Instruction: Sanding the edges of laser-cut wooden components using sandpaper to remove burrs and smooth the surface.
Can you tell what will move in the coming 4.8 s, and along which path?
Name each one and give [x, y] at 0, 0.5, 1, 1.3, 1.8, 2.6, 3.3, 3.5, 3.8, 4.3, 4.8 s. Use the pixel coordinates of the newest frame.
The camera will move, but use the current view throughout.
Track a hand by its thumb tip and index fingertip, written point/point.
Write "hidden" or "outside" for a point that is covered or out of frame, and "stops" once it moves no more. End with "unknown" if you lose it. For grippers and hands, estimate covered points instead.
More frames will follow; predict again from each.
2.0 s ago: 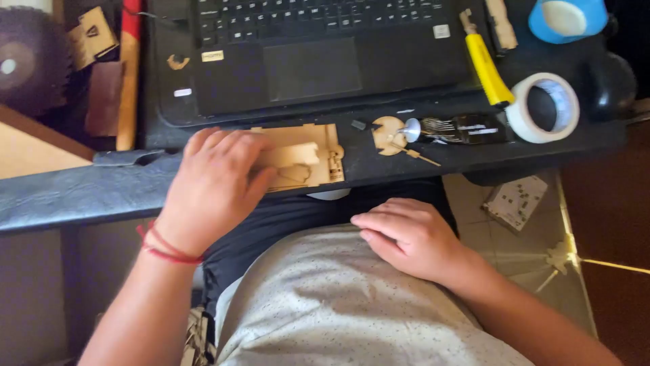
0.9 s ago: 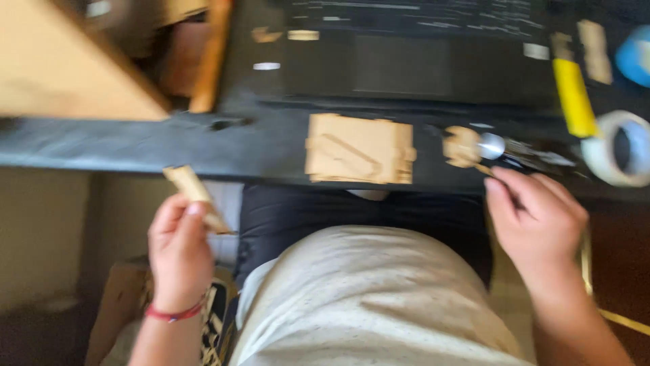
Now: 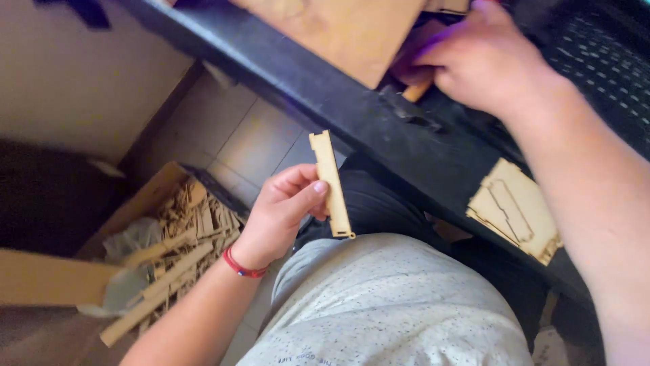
long notched wooden strip with eyelet: [331, 184] [292, 182] [290, 172] [286, 163] [274, 157] [264, 140] [269, 138] [267, 139] [260, 129] [257, 121] [260, 123]
maroon sandpaper piece: [414, 56] [491, 109] [315, 172] [298, 164] [271, 135] [283, 153] [277, 119] [287, 146] [280, 139] [278, 129] [276, 126]
left hand: [324, 186]/[332, 184] [293, 185]/[291, 184] [294, 180]/[287, 181] [288, 175]/[267, 186] [275, 171]/[256, 180] [263, 158]/[247, 166] [265, 153]/[247, 160] [260, 154]/[244, 162] [258, 146]/[241, 154] [259, 141]/[240, 147] [262, 142]/[241, 149]
right hand: [428, 68]/[400, 76] [517, 101]/[501, 101] [322, 186]/[315, 171] [297, 177]/[284, 147] [279, 154]/[258, 130] [275, 146]/[270, 158] [272, 121]/[266, 133] [278, 150]/[269, 163] [274, 142]/[258, 142] [273, 133]/[273, 147] [269, 132]/[272, 152]

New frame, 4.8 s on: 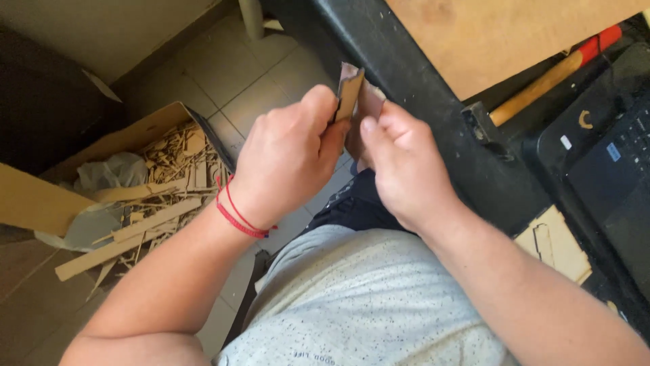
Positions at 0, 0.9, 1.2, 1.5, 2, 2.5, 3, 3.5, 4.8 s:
long notched wooden strip with eyelet: [346, 104] [348, 108] [349, 113] [342, 108] [343, 110] [325, 137] [332, 198] [317, 143] [345, 119]
maroon sandpaper piece: [365, 112] [366, 125] [349, 81] [363, 105] [366, 92] [449, 93] [369, 181] [345, 156] [351, 129]
left hand: [340, 123]/[316, 125] [339, 125]/[318, 134] [341, 131]/[321, 139] [333, 127]/[312, 134] [334, 128]/[313, 135] [323, 134]/[330, 131] [352, 169]/[358, 203] [295, 104]/[304, 116] [339, 123]/[328, 154]
right hand: [362, 118]/[354, 139] [357, 152]/[374, 166] [370, 115]/[351, 66] [349, 136]/[361, 160] [353, 127]/[380, 152] [434, 118]/[422, 79] [373, 166]/[357, 151] [334, 176]/[317, 148] [364, 141]/[360, 97]

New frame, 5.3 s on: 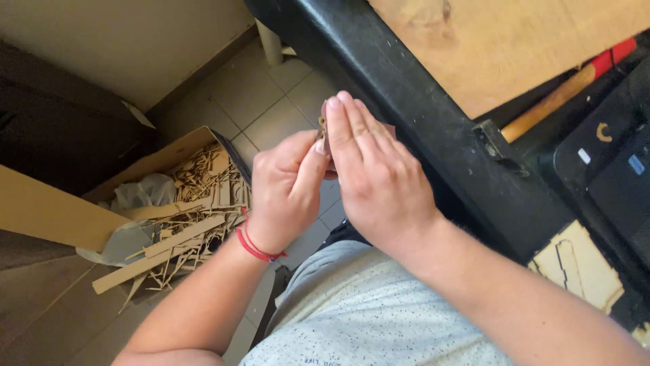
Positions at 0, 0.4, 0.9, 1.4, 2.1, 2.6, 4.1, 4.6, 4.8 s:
long notched wooden strip with eyelet: [324, 134] [301, 143] [305, 172] [315, 206] [313, 188] [313, 180] [277, 149] [345, 186] [344, 179]
maroon sandpaper piece: [331, 142] [385, 150] [353, 174] [342, 194] [335, 169] [340, 166] [390, 230] [373, 264] [374, 254]
left hand: [322, 142]/[320, 174] [268, 120]/[292, 114] [293, 113]/[286, 147] [322, 136]/[314, 173] [322, 124]/[308, 151] [317, 118]/[300, 155] [248, 86]/[277, 112] [361, 136]/[358, 154] [313, 97]/[387, 104]
right hand: [333, 150]/[332, 104] [356, 168]/[340, 137] [352, 191]/[342, 181] [348, 197]/[333, 191] [353, 177]/[320, 165] [349, 177]/[321, 165] [384, 224]/[364, 226] [336, 240]/[325, 242] [344, 226]/[346, 240]

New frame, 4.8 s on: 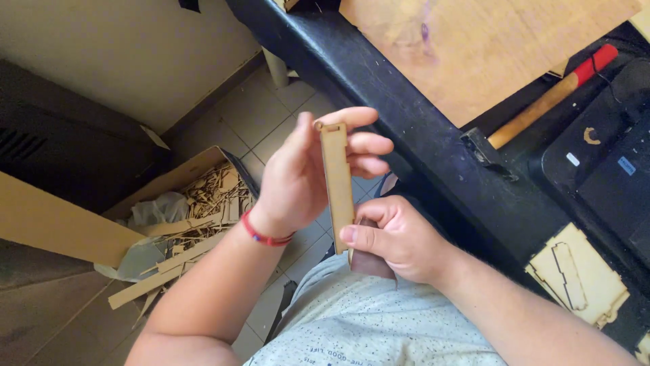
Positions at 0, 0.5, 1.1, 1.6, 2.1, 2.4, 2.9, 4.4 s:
long notched wooden strip with eyelet: [338, 187] [361, 154] [385, 173] [418, 190] [414, 194] [416, 213] [336, 170] [361, 159]
maroon sandpaper piece: [371, 258] [362, 223] [420, 223] [481, 222] [465, 247] [449, 256] [439, 237] [444, 117]
left hand: [306, 114]/[374, 117] [375, 164]/[356, 121] [373, 191]/[363, 199] [361, 213]/[367, 181] [361, 205]/[349, 186] [356, 196]/[359, 153] [324, 157]/[325, 172] [354, 168]/[332, 182]
right hand: [340, 232]/[344, 246] [343, 216]/[362, 236] [364, 221]/[364, 225] [488, 166]/[456, 188] [488, 199]/[439, 214] [462, 259]/[453, 217] [451, 209]/[411, 176] [476, 85]/[439, 58]

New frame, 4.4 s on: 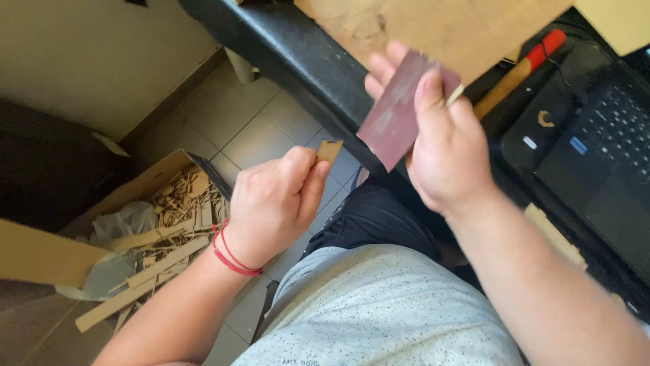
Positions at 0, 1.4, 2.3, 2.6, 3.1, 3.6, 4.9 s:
long notched wooden strip with eyelet: [327, 158] [329, 189] [324, 186] [337, 186] [332, 189] [330, 187] [353, 184]
maroon sandpaper piece: [405, 110] [352, 185] [345, 184] [360, 171] [348, 191] [344, 187] [437, 242]
left hand: [320, 167]/[300, 183] [338, 194]/[338, 179] [329, 191]/[333, 175] [316, 195]/[329, 183] [343, 194]/[312, 206] [333, 188]/[326, 189] [307, 171]/[321, 198]
right hand: [432, 76]/[396, 49] [370, 188]/[339, 155] [366, 180]/[335, 159] [380, 164]/[355, 151] [359, 192]/[338, 178] [352, 193]/[338, 179] [445, 202]/[399, 201]

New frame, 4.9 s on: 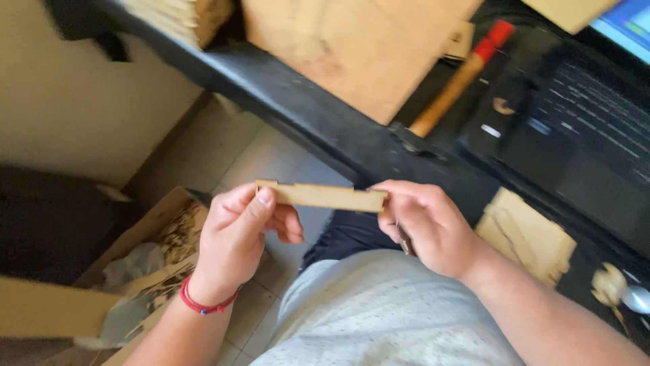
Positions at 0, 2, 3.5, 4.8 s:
long notched wooden strip with eyelet: [321, 196] outside outside hidden
maroon sandpaper piece: [404, 239] hidden outside [515, 236]
short notched wooden strip: [518, 239] [518, 239] [518, 239] [454, 249]
left hand: [270, 191]/[290, 214] [545, 317]/[497, 312] [499, 245]/[497, 238] [449, 253]/[447, 248]
right hand: [401, 200]/[367, 205] outside outside [519, 227]/[537, 193]

